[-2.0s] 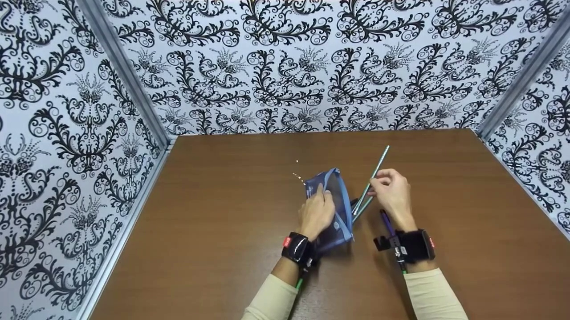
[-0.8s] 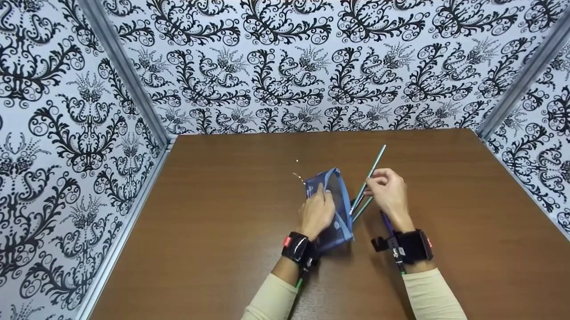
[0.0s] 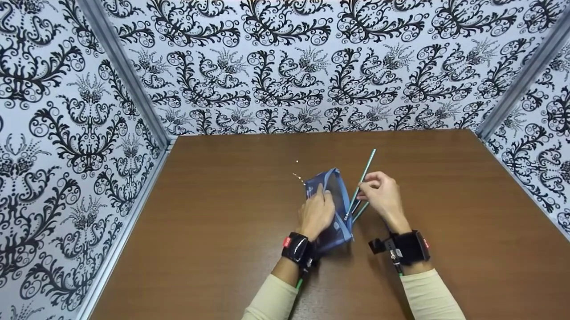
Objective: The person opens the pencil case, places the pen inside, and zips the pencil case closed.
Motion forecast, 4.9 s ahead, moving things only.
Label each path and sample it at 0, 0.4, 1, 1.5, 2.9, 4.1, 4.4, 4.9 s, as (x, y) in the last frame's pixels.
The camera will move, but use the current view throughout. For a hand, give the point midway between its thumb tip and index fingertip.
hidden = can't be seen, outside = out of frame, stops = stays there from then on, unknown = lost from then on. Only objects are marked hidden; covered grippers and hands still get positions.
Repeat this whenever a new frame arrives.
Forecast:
light blue striped pencil: (360, 184) (357, 186) (352, 187) (350, 188) (342, 192) (338, 194) stops
right hand: (364, 185) (360, 187) (354, 189) (351, 191) (345, 197) (341, 200) stops

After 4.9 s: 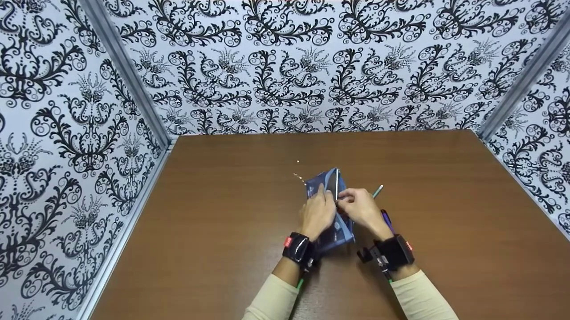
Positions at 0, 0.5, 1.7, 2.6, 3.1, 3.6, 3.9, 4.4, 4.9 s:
blue and black pen: (389, 223) (389, 223) (389, 223) (389, 223) (389, 223) (391, 226) (390, 226) (386, 218) (374, 204)
right hand: (341, 202) (341, 203) (357, 193) (387, 210) (392, 216) (391, 226) (392, 221) (385, 208) (376, 193)

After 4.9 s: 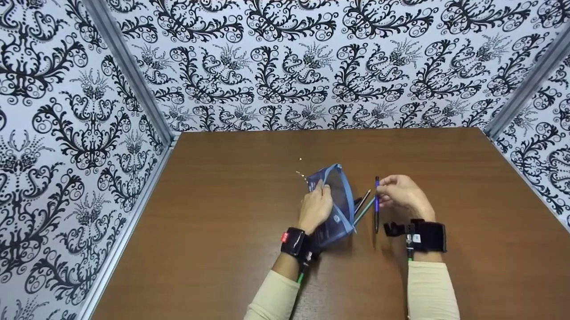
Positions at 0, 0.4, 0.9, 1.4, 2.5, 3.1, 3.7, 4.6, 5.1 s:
blue and black pen: (377, 204) (377, 202) (380, 197) (384, 186) (380, 179) (376, 178) (366, 180) (356, 185) (353, 187)
right hand: (379, 192) (380, 189) (385, 182) (391, 174) (389, 169) (386, 167) (375, 168) (366, 171) (362, 174)

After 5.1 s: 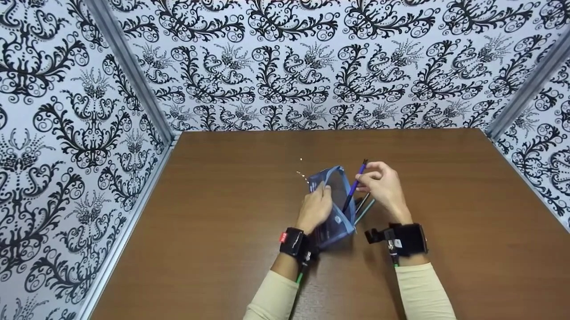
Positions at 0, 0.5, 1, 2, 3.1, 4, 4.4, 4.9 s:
blue and black pen: (354, 188) (352, 189) (349, 188) (345, 190) (343, 192) (340, 193) (339, 193) hidden
right hand: (362, 174) (359, 177) (355, 179) (351, 182) (348, 185) (343, 191) stops

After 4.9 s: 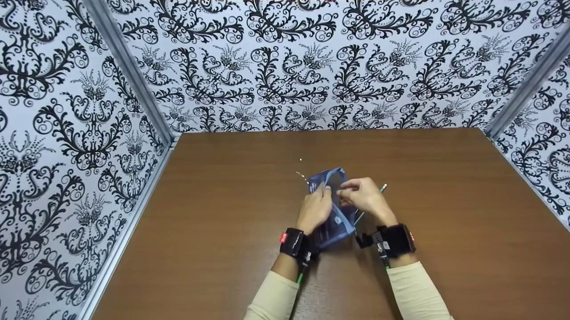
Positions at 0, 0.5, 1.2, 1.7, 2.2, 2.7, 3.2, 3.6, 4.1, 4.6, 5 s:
green pencil with white eraser: (362, 214) (362, 214) (362, 214) (362, 214) (362, 214) (367, 206) (368, 204) (366, 204) (365, 206) (366, 202) (368, 196)
right hand: (342, 193) (348, 191) (361, 190) (373, 192) (374, 198) (374, 205) (372, 206) (368, 209) (368, 208) (369, 204) (371, 197)

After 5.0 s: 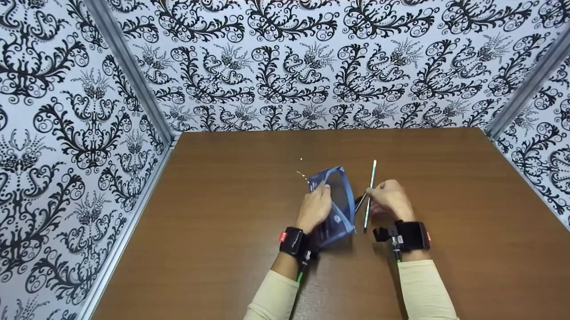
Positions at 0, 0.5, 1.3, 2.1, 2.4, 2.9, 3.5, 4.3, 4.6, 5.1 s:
green pencil with white eraser: (370, 196) (370, 189) (371, 183) (375, 172) (375, 170) (375, 168) (375, 167) (371, 167) (369, 168) (366, 170)
right hand: (372, 197) (372, 191) (372, 185) (376, 175) (376, 174) (376, 173) (375, 172) (372, 170) (371, 172) (367, 174)

